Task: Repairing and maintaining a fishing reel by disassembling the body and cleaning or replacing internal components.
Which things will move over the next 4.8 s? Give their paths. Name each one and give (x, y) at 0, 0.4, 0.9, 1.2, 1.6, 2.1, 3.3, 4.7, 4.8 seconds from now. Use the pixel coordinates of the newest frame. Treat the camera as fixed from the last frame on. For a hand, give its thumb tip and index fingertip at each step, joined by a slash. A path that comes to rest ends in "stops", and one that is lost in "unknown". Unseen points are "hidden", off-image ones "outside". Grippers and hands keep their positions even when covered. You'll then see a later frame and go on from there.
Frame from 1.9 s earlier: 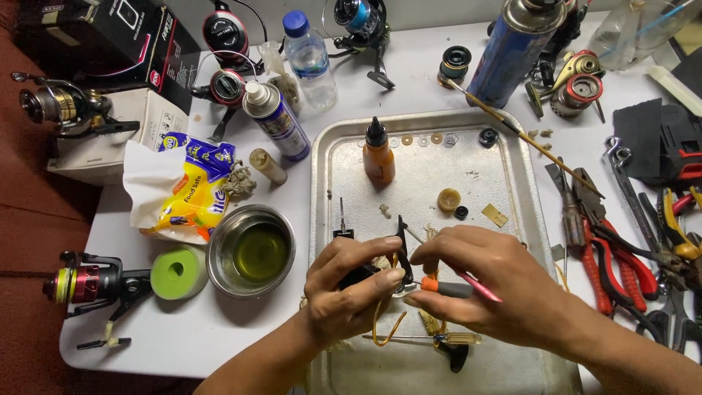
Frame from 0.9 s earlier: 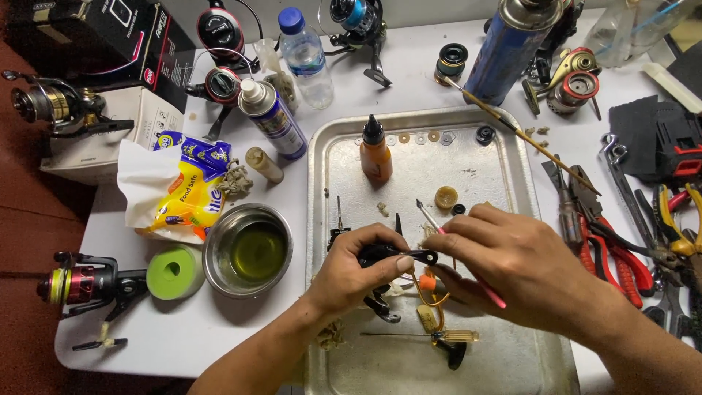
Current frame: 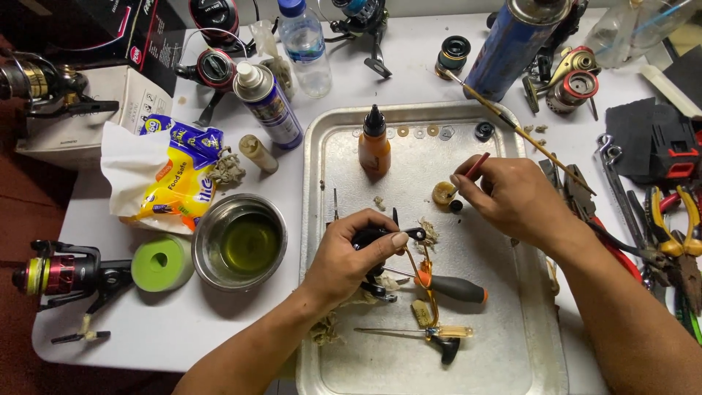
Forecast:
pink-handled small brush: (469, 173) (484, 167) (489, 230) (494, 222) (478, 246) (462, 258) (543, 183) (482, 196) (486, 208)
gold bail wire with black arm: (421, 276) (420, 278) (420, 280) (419, 282) (419, 282) (422, 287) (420, 272) (414, 262) (417, 262)
left hand: (404, 238)/(400, 236) (403, 239)/(401, 238) (399, 235)/(395, 240) (400, 238)/(399, 240) (404, 243)/(402, 243) (410, 247)/(401, 248) (404, 242)/(398, 241) (383, 228)/(384, 221) (383, 226)/(383, 222)
right hand: (454, 176)/(453, 178) (463, 175)/(466, 170) (454, 235)/(446, 229) (461, 232)/(451, 230) (443, 246)/(441, 238) (427, 259)/(442, 247) (503, 184)/(499, 169) (488, 205)/(497, 204) (492, 207)/(495, 208)

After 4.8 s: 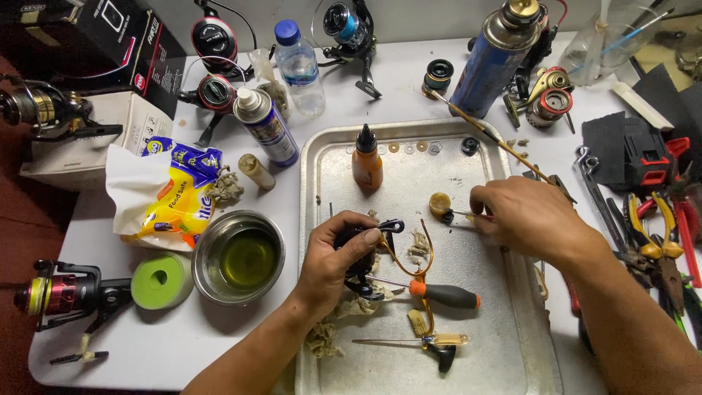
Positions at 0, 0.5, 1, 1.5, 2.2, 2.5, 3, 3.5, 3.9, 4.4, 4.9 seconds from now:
pink-handled small brush: (474, 216) (471, 194) (473, 192) (480, 191) stops
black reel rotor: (359, 248) (360, 248) (359, 252) (360, 249) (373, 286) (360, 274) (364, 272) (368, 279) (367, 286) (368, 284) (384, 297)
gold bail wire with black arm: (409, 269) (411, 270) (412, 272) (403, 244) (415, 231) (428, 256) (450, 290) (445, 302) (447, 314) (440, 274) (456, 296)
left hand: (376, 235)/(376, 231) (377, 236)/(377, 233) (378, 238)/(378, 233) (378, 236)/(377, 229) (416, 320)/(384, 257) (404, 284)/(375, 242) (392, 261)/(398, 251) (402, 274)/(409, 273) (402, 282)/(405, 281) (368, 257)/(385, 242) (382, 257)/(393, 244)
right hand: (479, 216)/(482, 217) (471, 200)/(471, 193) (461, 198)/(464, 176) (405, 257)/(409, 247) (452, 257)/(445, 251) (450, 238)/(441, 236) (435, 245)/(422, 246) (421, 262)/(408, 260) (422, 269)/(410, 271) (432, 244)/(428, 238) (428, 246)/(426, 246)

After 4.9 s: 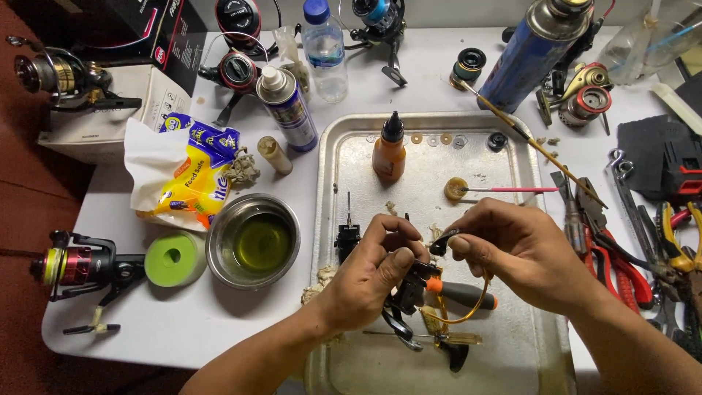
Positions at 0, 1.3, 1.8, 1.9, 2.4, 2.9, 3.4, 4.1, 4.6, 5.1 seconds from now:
black reel rotor: (406, 294) (404, 290) (401, 293) (401, 294) (401, 293) (401, 293) (399, 294) (398, 297) (401, 293) (396, 279)
gold bail wire with black arm: (480, 298) (470, 301) (453, 299) (450, 299) (449, 302) (438, 302) (441, 303) (435, 301) (428, 297) (486, 284)
left hand: (407, 253)/(417, 240) (395, 244)/(415, 241) (400, 249)/(415, 243) (402, 255)/(412, 244) (399, 265)/(406, 247) (397, 264)/(408, 248) (394, 254)/(407, 243) (400, 257)/(410, 249) (399, 269)/(405, 252) (413, 268)/(415, 241)
right hand: (455, 244)/(452, 244) (448, 270)/(441, 256) (451, 274)/(441, 260) (450, 276)/(439, 262) (462, 271)/(448, 255) (463, 281)/(446, 264) (457, 274)/(439, 256) (456, 298)/(446, 274) (449, 304)/(450, 281) (477, 239)/(458, 229)

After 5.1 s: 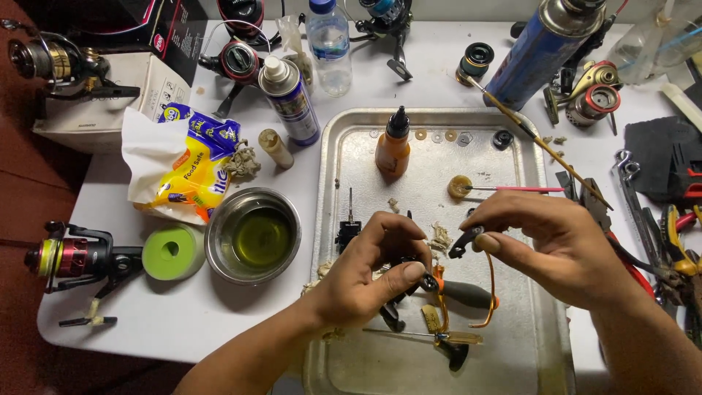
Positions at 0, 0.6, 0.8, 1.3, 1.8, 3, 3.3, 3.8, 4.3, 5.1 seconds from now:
black reel rotor: (399, 279) (398, 270) (378, 247) (377, 252) (383, 265) (394, 277) (401, 277) (402, 277) (401, 279) (385, 263)
gold bail wire with black arm: (491, 285) (435, 252) (403, 211) (394, 210) (397, 217) (396, 222) (400, 223) (402, 227) (401, 227) (398, 216)
metal tweezers: (401, 335) (401, 335) (401, 335) (401, 335) (416, 334) (469, 299) (459, 294) (450, 298) (449, 296) (438, 308)
left hand: (418, 268)/(419, 240) (407, 238)/(420, 240) (365, 203)/(383, 208) (358, 219)/(376, 215) (363, 240)/(379, 231) (381, 267)/(392, 249) (388, 268)/(398, 250) (393, 271)/(403, 253) (392, 270)/(402, 249) (377, 220)/(391, 228)
right hand: (483, 239)/(463, 229) (475, 231)/(464, 208) (474, 250)/(481, 251) (428, 293)/(422, 288) (436, 335)/(454, 338) (502, 302)/(462, 282) (464, 301)/(448, 279) (458, 305)/(440, 284) (461, 302)/(445, 285) (447, 316)/(430, 300)

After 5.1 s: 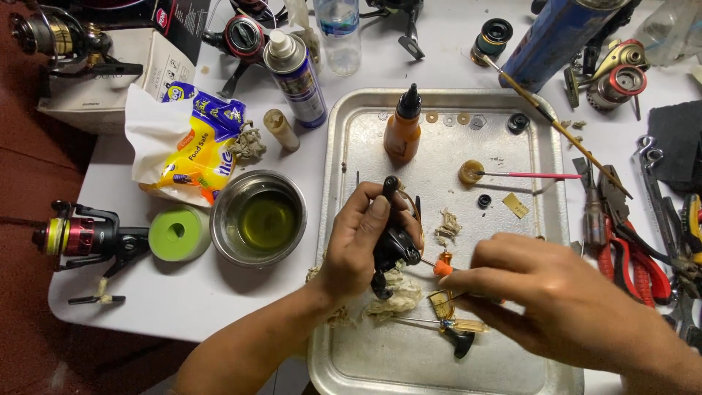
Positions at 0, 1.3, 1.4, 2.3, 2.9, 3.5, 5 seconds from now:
black reel rotor: (393, 248) (404, 282) (405, 285) (400, 274) (403, 285) (415, 284) (415, 256)
gold bail wire with black arm: (407, 200) (488, 304) (504, 305) (488, 276) (485, 269) (509, 303) (487, 290)
metal tweezers: (448, 294) (417, 310) stops
left hand: (385, 203)/(399, 212) (435, 251)/(442, 269) (440, 258)/(443, 272) (421, 239)/(429, 247) (429, 264)/(436, 267) (451, 300)/(433, 301) (432, 264)/(429, 217)
right hand: (456, 303)/(438, 286) (455, 251)/(439, 232) (457, 252)/(436, 235) (525, 292)/(460, 206) (489, 246)/(459, 227) (457, 268)/(444, 273) (474, 240)/(476, 224)

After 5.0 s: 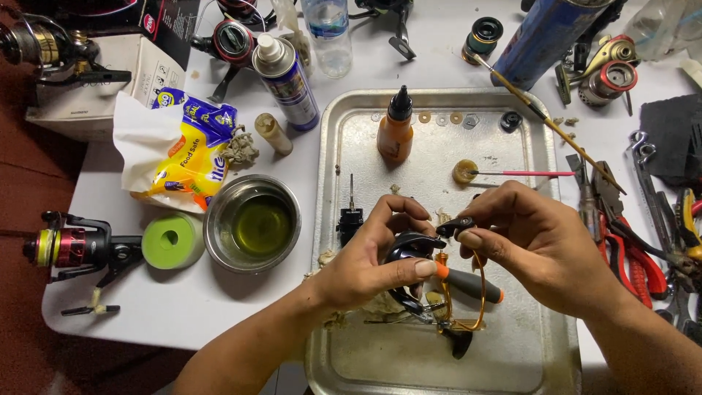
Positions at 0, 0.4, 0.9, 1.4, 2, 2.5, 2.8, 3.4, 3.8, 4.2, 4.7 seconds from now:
black reel rotor: (409, 259) (410, 258) (411, 257) (410, 257) (405, 260) (403, 269) (404, 271) (402, 288) (402, 279) (400, 268) (338, 226)
gold bail wire with black arm: (483, 292) (481, 292) (479, 292) (482, 292) (457, 297) (448, 294) (445, 291) (439, 271) (431, 241) (433, 237) (384, 203)
left hand: (427, 267)/(423, 220) (426, 265)/(423, 219) (427, 265)/(422, 219) (428, 266)/(423, 219) (431, 272)/(422, 227) (431, 273)/(421, 242) (431, 279)/(417, 246) (430, 291)/(414, 265) (432, 288)/(420, 256) (424, 265)/(427, 248) (356, 219)/(357, 208)
right hand: (468, 241)/(470, 225) (469, 246)/(470, 229) (467, 247)/(468, 230) (463, 251)/(465, 236) (464, 274)/(455, 250) (457, 287)/(446, 265) (449, 295)/(443, 271) (456, 301)/(444, 285) (484, 290)/(438, 277) (468, 272)/(440, 264) (451, 245)/(451, 209)

